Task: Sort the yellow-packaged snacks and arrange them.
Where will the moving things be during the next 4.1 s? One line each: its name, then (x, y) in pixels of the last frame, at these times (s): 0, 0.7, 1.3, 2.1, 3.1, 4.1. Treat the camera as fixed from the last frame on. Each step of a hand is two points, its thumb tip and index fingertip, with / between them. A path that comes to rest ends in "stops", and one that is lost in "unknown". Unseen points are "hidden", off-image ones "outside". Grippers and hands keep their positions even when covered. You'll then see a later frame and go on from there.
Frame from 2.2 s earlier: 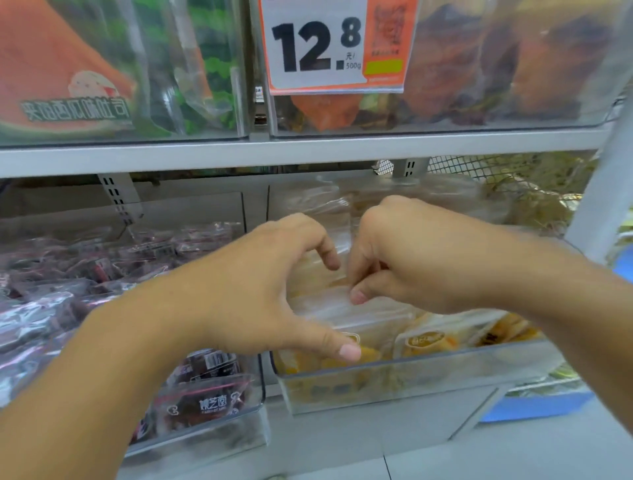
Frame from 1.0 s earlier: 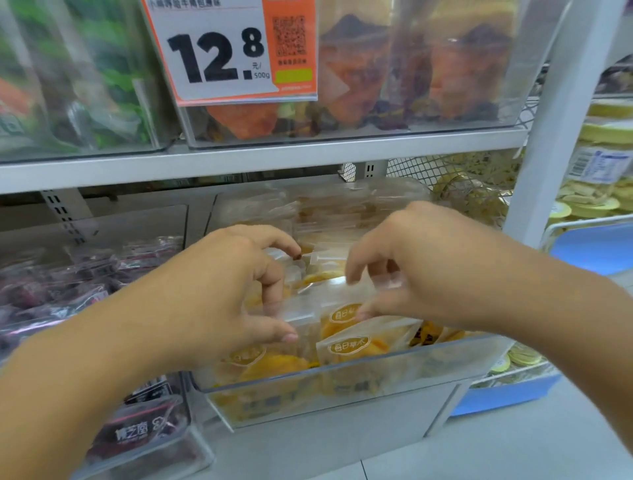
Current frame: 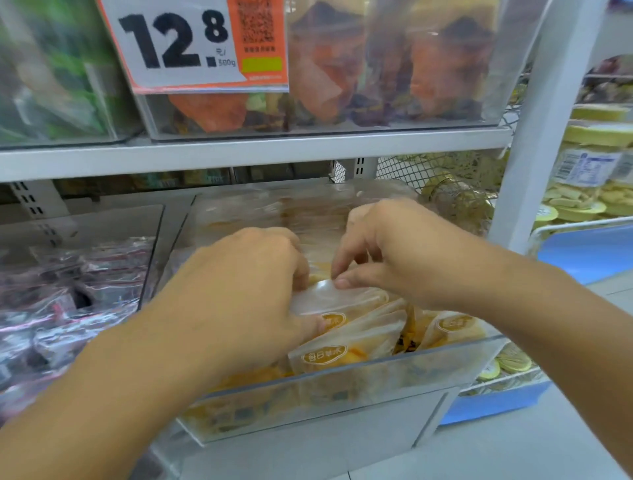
clear pouch of dried mango: (341, 322) (343, 316) (355, 318) stops
clear pouch of dried mango: hidden hidden hidden hidden (310, 251) (324, 258)
left hand: (342, 314)/(305, 287) (319, 314)/(297, 304) (355, 320)/(331, 336) (317, 272)/(304, 275) (309, 253)/(269, 218) (308, 239)/(294, 220)
right hand: (328, 282)/(328, 276) (376, 248)/(369, 257) (364, 288)/(367, 291) (333, 266)/(340, 270) (330, 269)/(299, 200) (348, 230)/(339, 226)

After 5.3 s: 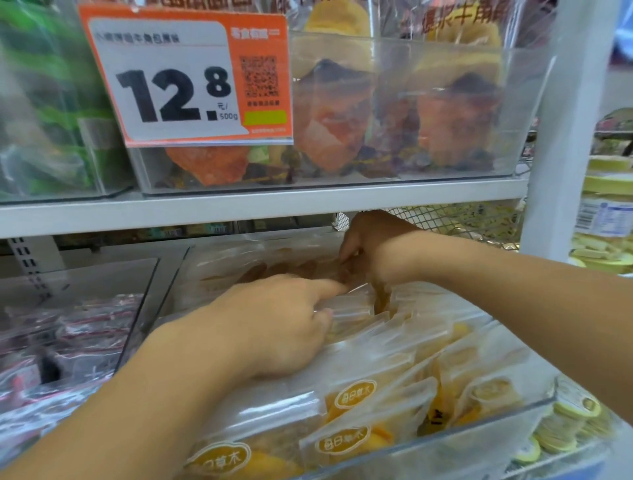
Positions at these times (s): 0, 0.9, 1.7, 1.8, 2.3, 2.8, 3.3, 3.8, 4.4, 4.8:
clear pouch of dried mango: (331, 269) (305, 272) (315, 281) (315, 279) (307, 285) (313, 284) (322, 289) (317, 282) (330, 278) (315, 269)
left hand: (336, 300)/(353, 274) (308, 296)/(306, 283) (272, 286)/(314, 274) (276, 284)/(309, 275) (268, 284)/(281, 282) (303, 273)/(306, 269) (298, 278)/(305, 269) (298, 282)/(287, 280) (310, 279)/(312, 275) (297, 279)/(273, 285)
right hand: (345, 274)/(348, 282) (313, 275)/(325, 278) (332, 265)/(320, 265) (324, 260)/(317, 255) (329, 276)/(323, 280) (334, 281)/(291, 265) (332, 273)/(300, 272) (337, 259)/(331, 240) (302, 259)/(298, 266) (335, 270)/(327, 255)

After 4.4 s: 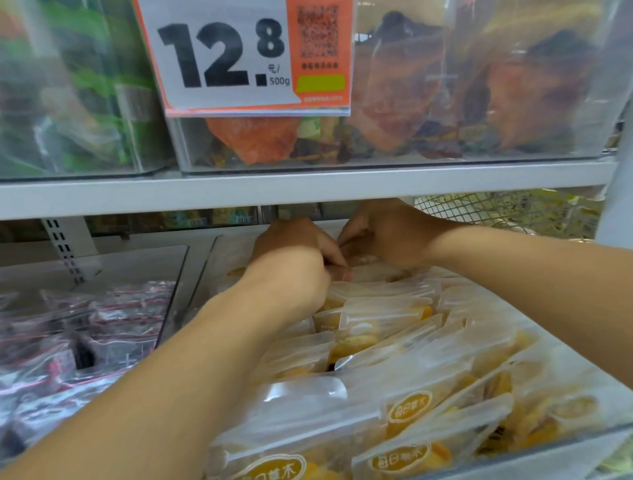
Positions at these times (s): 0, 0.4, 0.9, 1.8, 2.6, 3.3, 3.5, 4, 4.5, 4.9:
clear pouch of dried mango: (381, 324) (381, 324) (381, 324) (381, 324) (379, 323) (377, 323) (375, 329) (375, 335) (384, 355) (384, 355)
clear pouch of dried mango: (371, 272) (357, 262) (354, 278) (362, 269) (363, 274) (363, 274) hidden hidden hidden hidden
left hand: (347, 272)/(349, 268) (335, 272)/(309, 278) (325, 284)/(322, 281) (336, 280)/(332, 277) (342, 304)/(345, 300) (351, 297)/(340, 303) (349, 294)/(330, 304) (352, 292)/(347, 308) (388, 340)/(355, 299) (384, 317)/(388, 291)
right hand: (338, 251)/(332, 258) (375, 264)/(366, 247) (389, 274)/(379, 279) (377, 256)/(359, 254) (414, 294)/(394, 295) (379, 292)/(371, 288) (371, 292)/(367, 282) (382, 300)/(387, 302) (392, 311)/(404, 297) (396, 358)/(373, 330)

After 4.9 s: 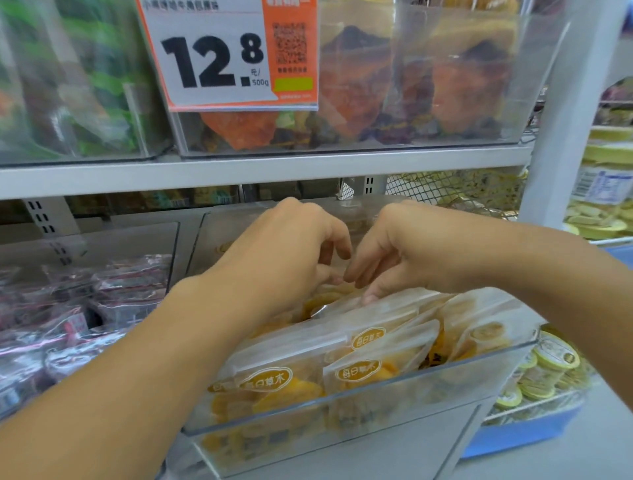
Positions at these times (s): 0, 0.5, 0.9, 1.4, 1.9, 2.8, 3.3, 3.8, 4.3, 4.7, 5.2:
clear pouch of dried mango: (376, 336) (376, 336) (376, 336) hidden hidden (370, 329) (347, 338) (358, 340) (370, 337) stops
clear pouch of dried mango: (280, 393) (280, 393) (280, 393) (280, 393) (263, 398) (263, 414) stops
left hand: (351, 275)/(355, 254) (331, 262)/(321, 267) (324, 272)/(318, 276) (324, 353)/(312, 328) (295, 359)/(298, 312) (347, 308)/(336, 320) (360, 276)/(341, 304) (357, 324)/(339, 324) (352, 303)/(351, 316) (393, 339)/(349, 336) (387, 333)/(373, 335)
right hand: (359, 304)/(342, 286) (356, 302)/(348, 301) (343, 277)/(349, 279) (339, 333)/(338, 317) (370, 329)/(367, 305) (383, 315)/(382, 314) (370, 330)/(364, 325) (422, 330)/(413, 332) (389, 308)/(424, 330) (386, 309)/(398, 321) (378, 306)/(360, 298)

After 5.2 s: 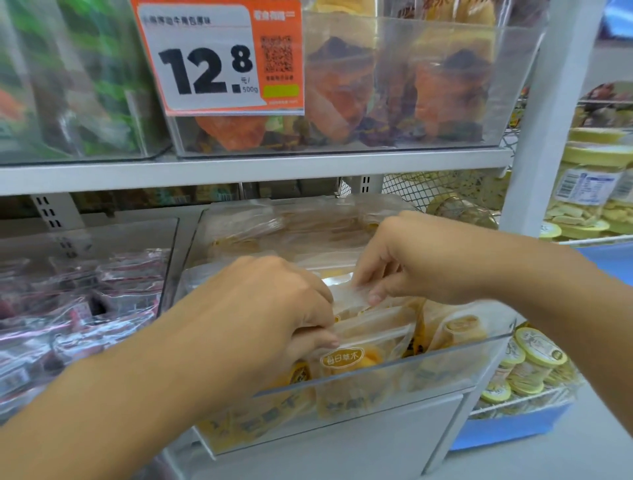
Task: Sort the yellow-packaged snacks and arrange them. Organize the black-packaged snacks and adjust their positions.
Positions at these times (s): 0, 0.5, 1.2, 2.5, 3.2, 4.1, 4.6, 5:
clear bin of dark-packaged snacks: (74, 336) (74, 336) (74, 336) (59, 361) (28, 335) (34, 327) stops
left hand: (363, 320)/(353, 324) (325, 291)/(304, 308) (220, 290)/(201, 305) outside outside (297, 372)/(298, 254) (331, 275)/(303, 234) (300, 323)/(269, 261)
right hand: (363, 298)/(346, 291) (348, 299)/(357, 307) (208, 290)/(184, 293) outside outside (323, 341)/(331, 241) (337, 267)/(342, 267) (307, 264)/(326, 272)

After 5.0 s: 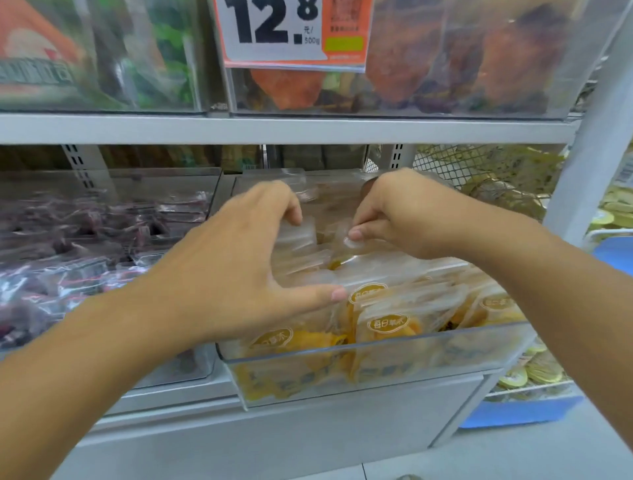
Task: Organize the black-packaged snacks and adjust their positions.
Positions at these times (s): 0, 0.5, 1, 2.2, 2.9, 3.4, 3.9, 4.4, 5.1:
clear pouch of dried mango: hidden hidden hidden (321, 287) (271, 280) (251, 288) (271, 304) hidden hidden
left hand: (352, 288)/(314, 227) (301, 343)/(287, 307) (308, 351)/(296, 291) (354, 303)/(330, 270) (272, 337)/(221, 264) (257, 338)/(207, 334) (303, 344)/(260, 257) (388, 322)/(357, 270) (378, 260)/(368, 259)
right hand: (344, 235)/(362, 245) (329, 234)/(346, 236) (380, 322)/(360, 277) (333, 286)/(348, 293) (276, 240)/(289, 255) (239, 254)/(253, 271) (272, 240)/(273, 252) (370, 303)/(370, 280) (403, 298)/(411, 280)

